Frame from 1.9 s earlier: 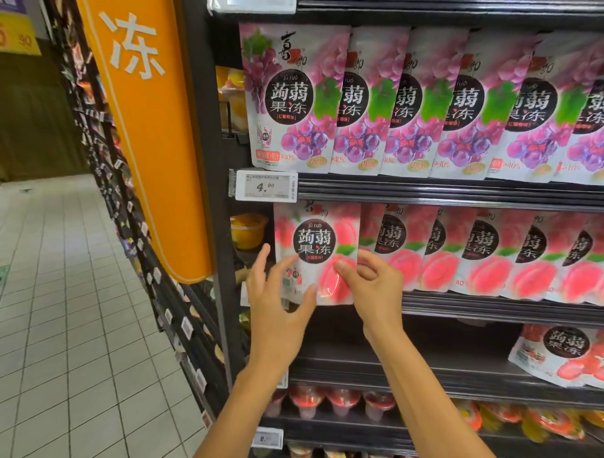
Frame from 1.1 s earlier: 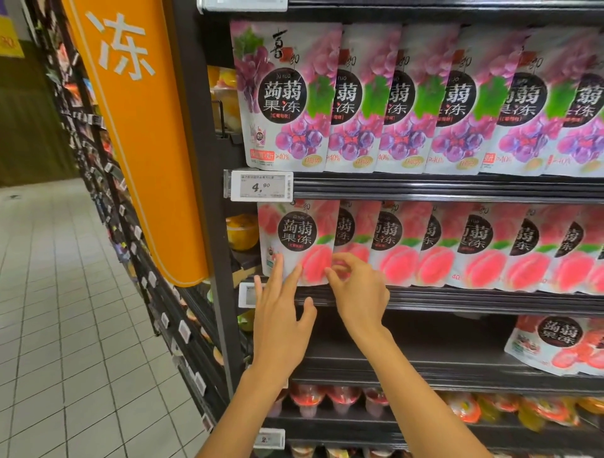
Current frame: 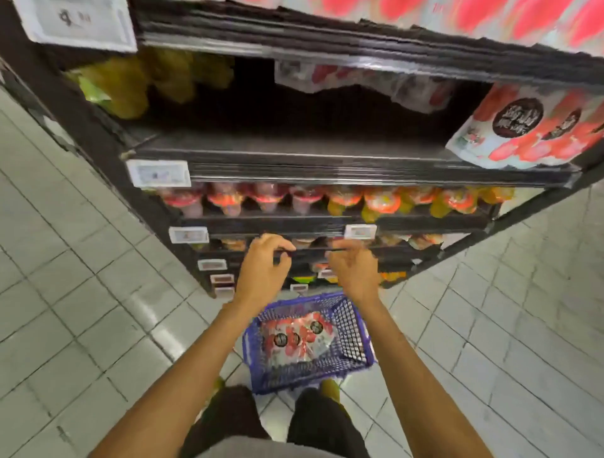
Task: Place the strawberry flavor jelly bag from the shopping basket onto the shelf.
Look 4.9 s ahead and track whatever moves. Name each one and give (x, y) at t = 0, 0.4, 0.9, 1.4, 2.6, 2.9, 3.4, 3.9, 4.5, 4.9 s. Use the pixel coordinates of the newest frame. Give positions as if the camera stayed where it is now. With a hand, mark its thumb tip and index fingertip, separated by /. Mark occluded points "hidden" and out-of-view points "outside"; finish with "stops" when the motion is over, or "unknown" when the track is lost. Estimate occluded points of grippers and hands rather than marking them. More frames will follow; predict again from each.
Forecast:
strawberry jelly bag: (318, 331) (318, 331) (318, 331) (316, 331) (435, 247) (515, 218) (516, 186) (489, 140) (466, 123) (457, 121)
strawberry jelly bag: (280, 342) (280, 342) (280, 342) (282, 339) (355, 235) (395, 211) (425, 201) (412, 188) (391, 192) (401, 192)
left hand: (284, 254)/(294, 251) (304, 332)/(308, 328) (288, 357)/(286, 353) (295, 346)/(269, 340) (362, 254)/(347, 235) (398, 231)/(385, 210) (427, 222)/(418, 199) (421, 204)/(402, 183) (406, 208)/(376, 190) (413, 210)/(389, 189)
right hand: (331, 254)/(331, 254) (349, 323)/(346, 321) (337, 337)/(336, 336) (317, 333)/(329, 323) (418, 278)/(420, 270) (490, 244)/(494, 245) (495, 209)/(509, 193) (473, 153)/(485, 142) (460, 152)/(473, 136) (461, 151)/(472, 136)

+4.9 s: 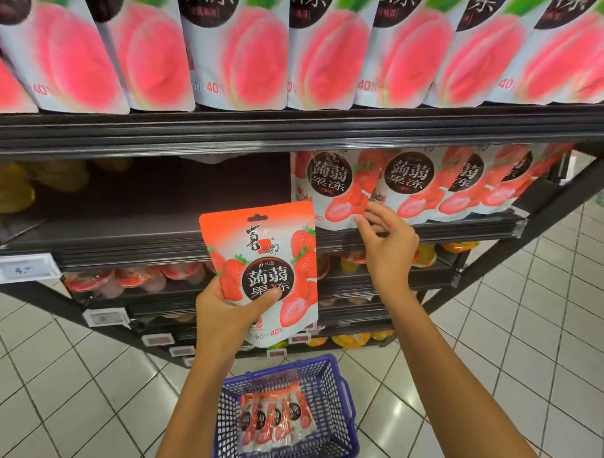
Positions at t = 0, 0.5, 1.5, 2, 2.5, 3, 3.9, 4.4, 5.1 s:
strawberry jelly bag: (335, 186) (350, 185) (363, 184) (363, 184) (355, 187) (358, 186) hidden hidden hidden
strawberry jelly bag: (265, 274) (287, 269) (289, 202) (288, 196) (283, 192) (293, 190) hidden hidden hidden
left hand: (277, 295)/(258, 269) (300, 291)/(280, 265) (287, 252)/(266, 212) (296, 249)/(263, 203) (294, 244)/(261, 199) (302, 247)/(274, 203) (227, 429)/(234, 430) (240, 427)/(242, 433) (264, 425)/(256, 419)
right hand: (355, 215)/(361, 199) (375, 216)/(381, 205) (298, 217)/(305, 200) (314, 226)/(316, 214) (314, 216)/(315, 208) (330, 220)/(332, 217) (279, 400)/(267, 397) (286, 426)/(279, 426) (274, 422)/(271, 428)

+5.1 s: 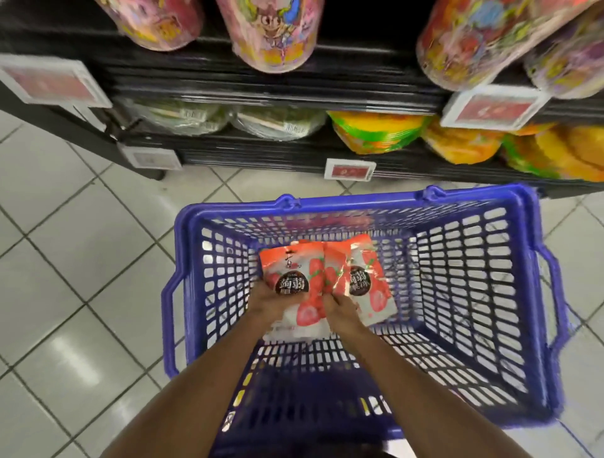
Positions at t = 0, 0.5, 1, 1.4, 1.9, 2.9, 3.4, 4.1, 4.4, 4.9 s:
strawberry jelly bag: (359, 280) outside hidden hidden hidden hidden hidden hidden hidden hidden
right hand: (324, 296)/(315, 303) outside unknown

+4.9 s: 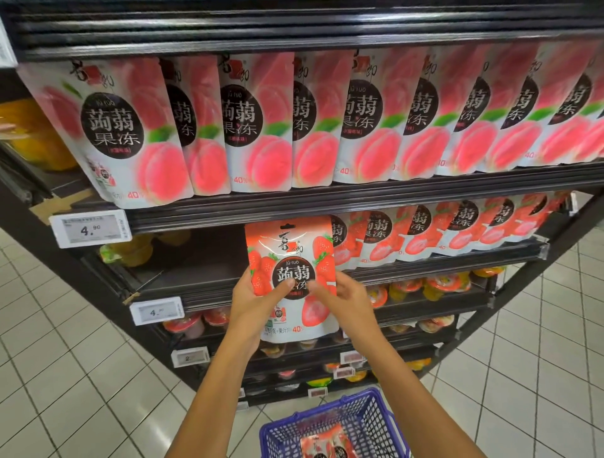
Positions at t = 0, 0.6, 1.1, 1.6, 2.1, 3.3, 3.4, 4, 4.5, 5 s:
strawberry jelly bag: (344, 240) (344, 240) (344, 240) (338, 241) (342, 240) (332, 238) stops
strawberry jelly bag: (293, 279) (273, 249) (274, 247) (277, 246) (290, 245) (284, 243) stops
strawberry jelly bag: (341, 444) (341, 444) (341, 444) (341, 444) (341, 444) (341, 444) (341, 444) (341, 444) (341, 444) (334, 454)
left hand: (294, 280)/(278, 264) (271, 269)/(263, 247) (272, 278)/(260, 247) (280, 281)/(270, 247) (293, 283)/(282, 248) (289, 314)/(294, 298) (295, 332)/(303, 320) outside outside outside
right hand: (310, 281)/(308, 275) (280, 245)/(291, 252) (304, 268)/(304, 259) (307, 266)/(315, 265) (321, 264)/(326, 268) (334, 301)/(337, 299) (339, 322)/(341, 320) (374, 455)/(370, 453) outside outside

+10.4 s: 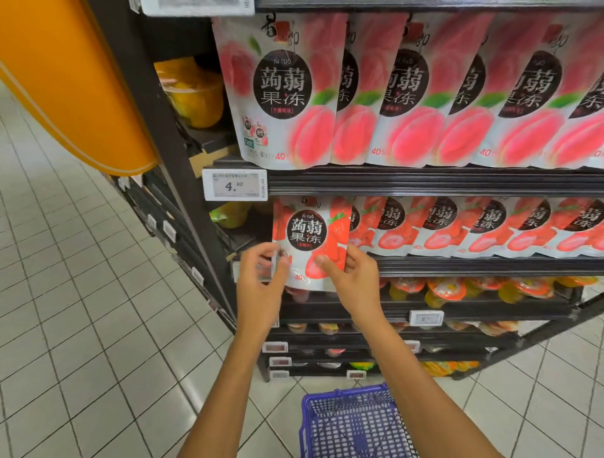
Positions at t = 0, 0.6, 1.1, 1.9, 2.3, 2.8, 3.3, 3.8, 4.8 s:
strawberry jelly bag: (361, 223) (361, 223) (348, 223) (355, 224) stops
strawberry jelly bag: (310, 242) (306, 228) (293, 225) (304, 226) stops
left hand: (284, 258)/(277, 244) (306, 269)/(296, 237) (298, 263)/(286, 234) (313, 266)/(299, 235) (331, 265)/(329, 243) (370, 266)/(371, 245) (389, 263)/(391, 239) (434, 267)/(432, 241) (478, 271)/(482, 253)
right hand: (317, 256)/(322, 249) (327, 259)/(328, 245) (321, 252)/(321, 247) (337, 254)/(337, 250) (366, 244)/(371, 243) (414, 245)/(419, 245) (426, 249)/(424, 247) (458, 247)/(453, 247) (502, 252)/(499, 248)

